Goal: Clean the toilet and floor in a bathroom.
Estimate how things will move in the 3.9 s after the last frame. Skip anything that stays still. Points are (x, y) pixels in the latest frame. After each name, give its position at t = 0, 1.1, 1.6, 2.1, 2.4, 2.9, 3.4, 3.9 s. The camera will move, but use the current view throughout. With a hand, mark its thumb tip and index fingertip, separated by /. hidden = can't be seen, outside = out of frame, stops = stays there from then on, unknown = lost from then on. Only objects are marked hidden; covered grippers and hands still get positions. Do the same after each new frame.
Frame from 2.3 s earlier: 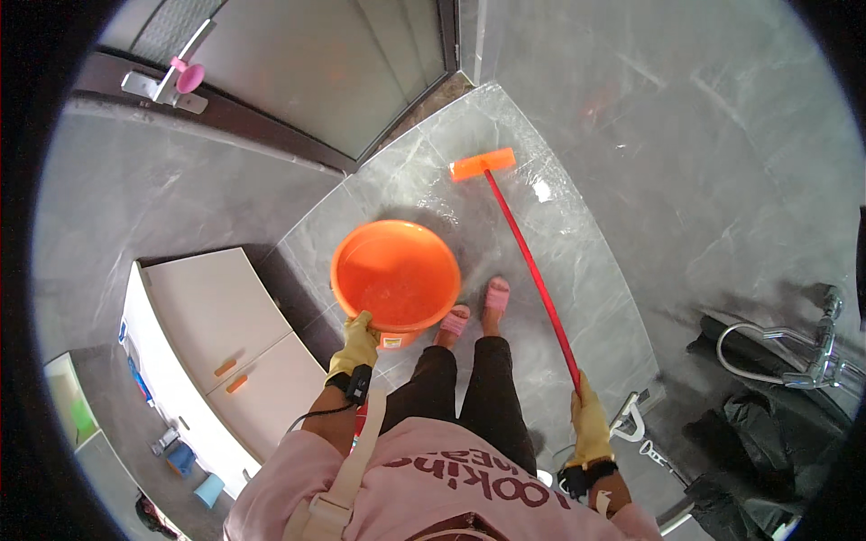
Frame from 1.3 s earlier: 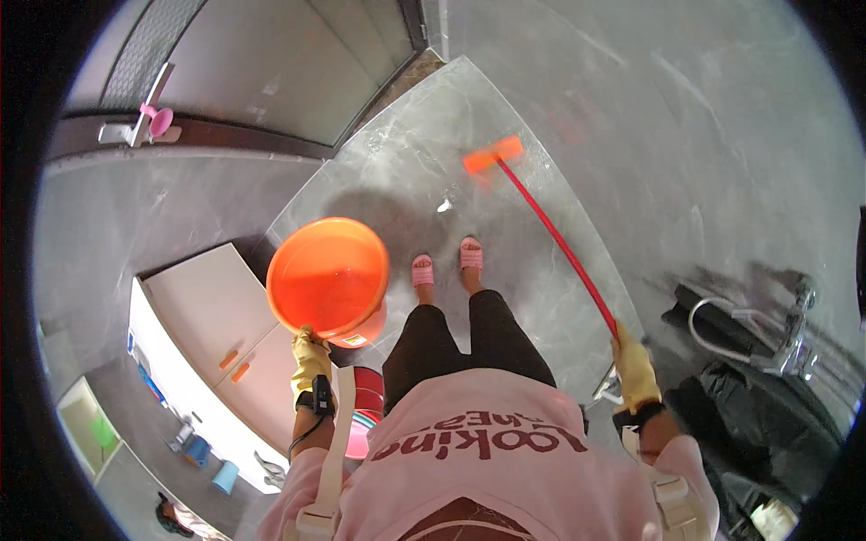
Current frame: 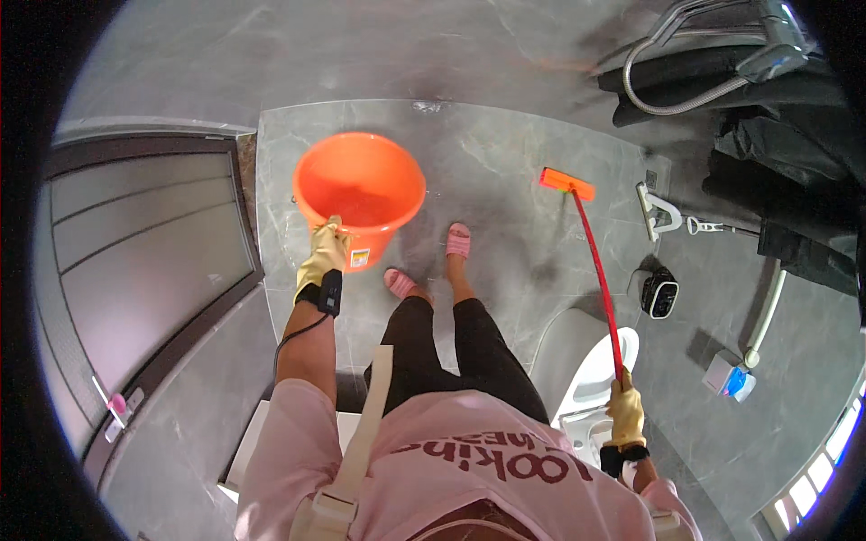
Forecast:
orange plastic bucket: (359, 196) (407, 166) stops
red-handled orange floor brush: (601, 276) (591, 245) (562, 280) (551, 273) (557, 282) (524, 320) (487, 322) (404, 306)
dark-framed frosted glass door: (142, 264) (142, 264) (142, 264) (116, 285) (120, 296) (135, 329) (125, 262) (112, 255)
left hand: (337, 219)/(333, 215) (259, 295)/(241, 305) (148, 327)/(137, 322) (105, 382)/(111, 378) (114, 387)/(117, 379) (112, 452)/(102, 463) unknown
right hand: (616, 380)/(620, 369) (602, 352)/(608, 344) (605, 373)/(605, 364) (608, 368)/(606, 358) (612, 367)/(613, 356) (627, 372)/(622, 360) (590, 354)/(580, 333) (509, 343)/(500, 320)

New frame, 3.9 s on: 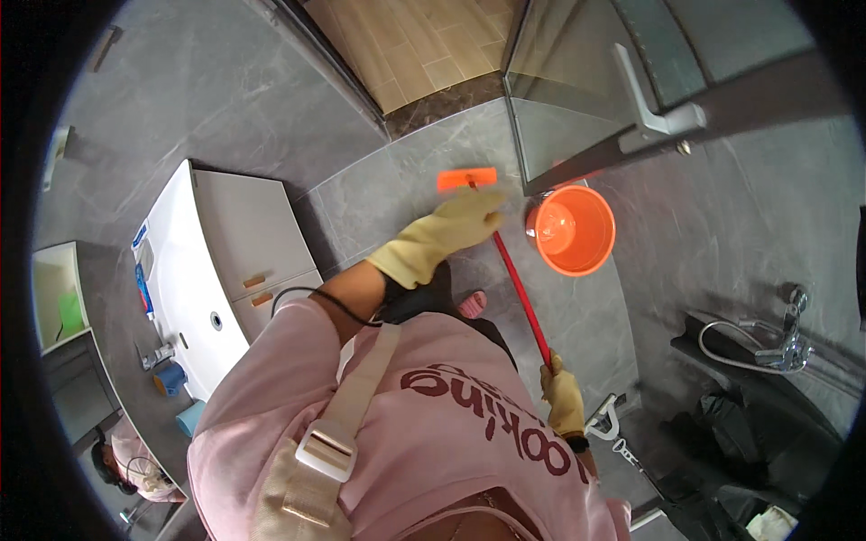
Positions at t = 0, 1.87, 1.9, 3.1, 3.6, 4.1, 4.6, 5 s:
red-handled orange floor brush: (517, 284) (508, 210) (506, 203) (545, 333) (502, 320) (498, 275) (453, 213) (403, 142)
left hand: (498, 219)/(503, 201) (358, 246)/(355, 253) (358, 239)/(356, 246) (507, 138)/(505, 137) (554, 219)/(553, 220) (449, 235)/(444, 282) (464, 215)/(456, 218) (412, 141)/(403, 139)
right hand: (546, 369)/(550, 353) (528, 309)/(535, 296) (525, 294)/(532, 281) (482, 353)/(474, 352) (409, 316)/(425, 329) (402, 219)/(407, 248) (312, 163)/(298, 204) (338, 22)/(308, 54)

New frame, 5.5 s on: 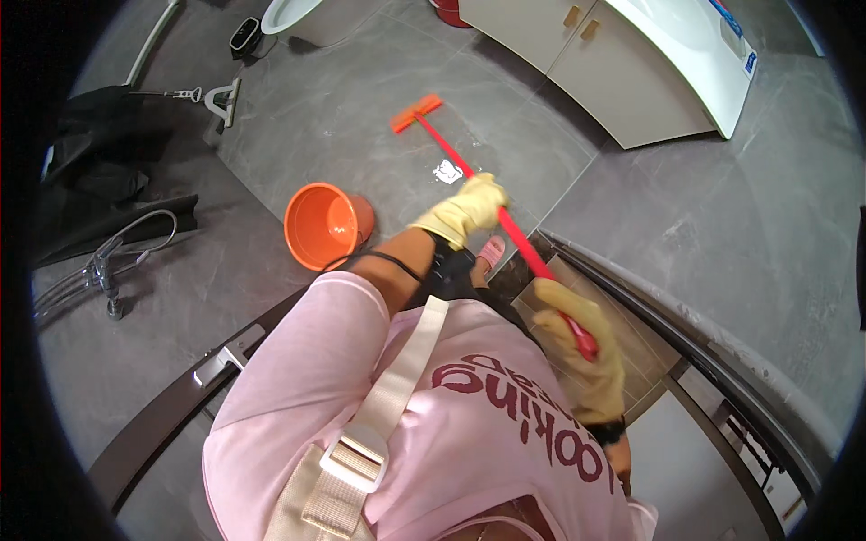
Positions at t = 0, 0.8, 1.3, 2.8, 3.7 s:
orange plastic bucket: (326, 226) (326, 226) (326, 226) (376, 162) (438, 127)
red-handled orange floor brush: (490, 200) (511, 201) (445, 185) (525, 201) hidden
left hand: (494, 218)/(502, 213) (510, 223)/(516, 219) (474, 203)/(468, 208) (395, 174)/(389, 173) (477, 165)/(470, 165)
right hand: (549, 321)/(553, 296) (555, 354)/(574, 307) (546, 312)/(540, 271) (583, 382)/(582, 386) unknown

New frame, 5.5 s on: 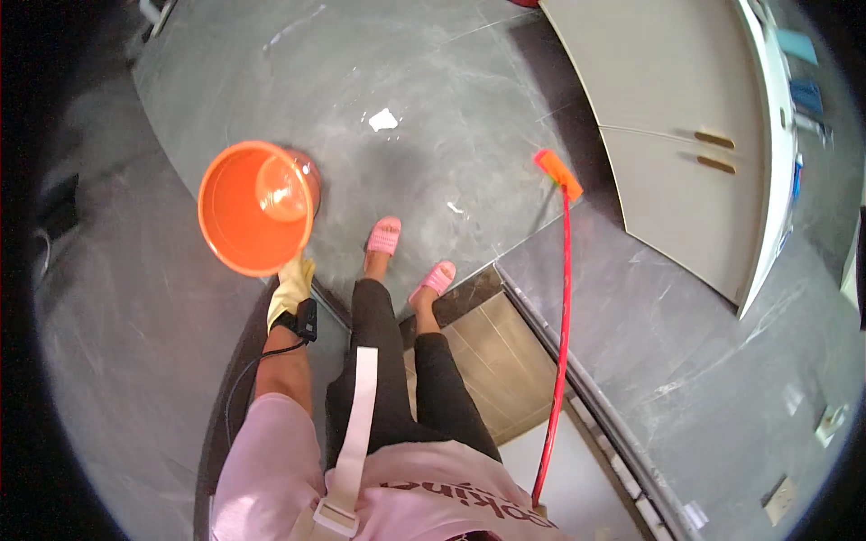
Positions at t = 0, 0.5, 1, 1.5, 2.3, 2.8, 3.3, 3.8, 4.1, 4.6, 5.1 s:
orange plastic bucket: (258, 207) (236, 206) stops
red-handled orange floor brush: (566, 325) (578, 300) (591, 254) (551, 233) (550, 201) outside hidden hidden hidden hidden hidden
left hand: (303, 248)/(302, 247) (409, 297)/(406, 290) (383, 289)/(386, 282) (355, 270)/(355, 261) (591, 272)/(592, 275) (521, 41)/(524, 45) outside outside unknown
right hand: (526, 487)/(519, 491) (557, 482)/(545, 489) (568, 447)/(555, 455) (554, 435)/(554, 441) (690, 420)/(684, 386) (810, 233)/(769, 168) unknown

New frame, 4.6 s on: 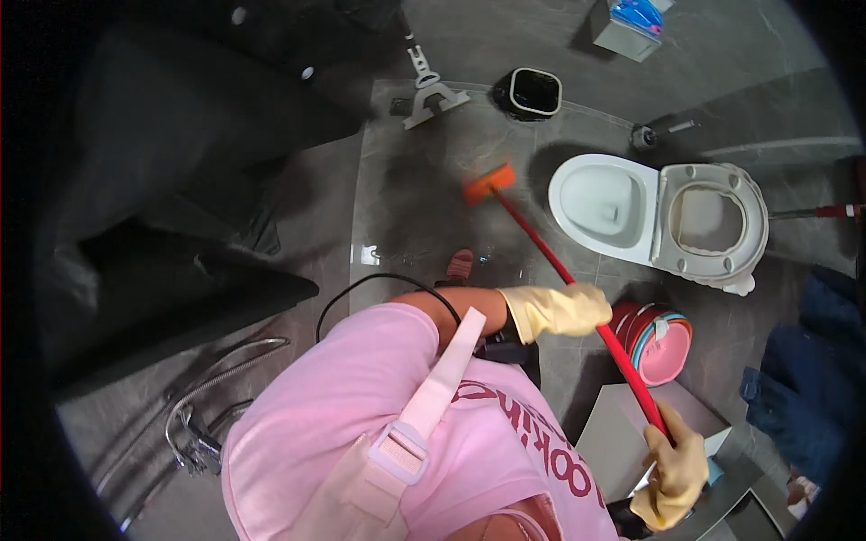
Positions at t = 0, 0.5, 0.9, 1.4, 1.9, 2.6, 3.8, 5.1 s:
red-handled orange floor brush: (572, 284) (558, 249) (517, 248) (560, 231) (612, 208) (567, 244) (589, 462) (509, 505)
chrome faucet lever: (228, 438) (228, 438) (228, 438) (228, 438) (228, 438) (228, 438) (228, 438) (196, 364)
left hand: (587, 322)/(589, 321) (554, 274)/(557, 275) (509, 259)/(514, 258) (542, 241)/(548, 244) (589, 234)/(595, 236) (537, 263)/(539, 263) (562, 461)/(560, 458) (498, 501)/(492, 497)
right hand: (655, 429)/(657, 408) (622, 377)/(625, 357) (584, 349)/(589, 329) (607, 340)/(613, 321) (652, 322)/(653, 309) (622, 360)/(620, 350) (391, 451)/(383, 444) (217, 376)/(208, 358)

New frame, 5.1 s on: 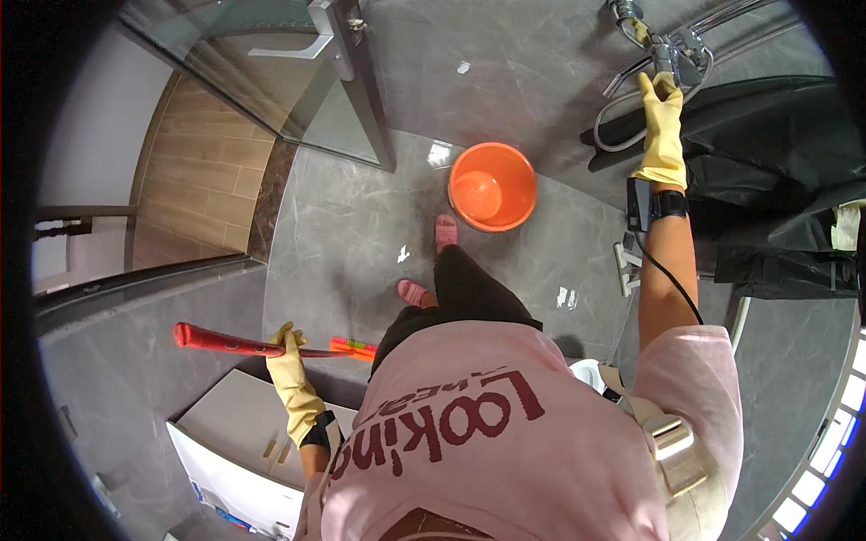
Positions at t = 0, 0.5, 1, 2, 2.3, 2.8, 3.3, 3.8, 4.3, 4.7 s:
red-handled orange floor brush: (281, 350) (262, 292) (232, 233) (272, 128) (285, 137) (352, 230) (406, 330) (391, 295) (406, 373) (334, 400)
chrome faucet lever: (664, 74) (658, 68) (680, 91) hidden hidden hidden hidden hidden (667, 86) (667, 86)
left hand: (289, 333)/(291, 323) (272, 272)/(277, 264) (245, 212)/(252, 203) (294, 147)/(307, 148) (307, 156)/(317, 159) (346, 238)/(359, 236) (403, 336)/(414, 344) (374, 306)/(377, 307) (370, 379)/(368, 381) (288, 399)/(287, 401)
right hand: (636, 74)/(650, 79) (637, 83)/(638, 100) (660, 116)/(677, 126) (463, 276)/(461, 275) (446, 293)/(446, 293) (443, 310)/(464, 303) (389, 504)/(448, 483) (357, 404)/(363, 390) (294, 437)/(305, 437) (211, 466)/(225, 466)

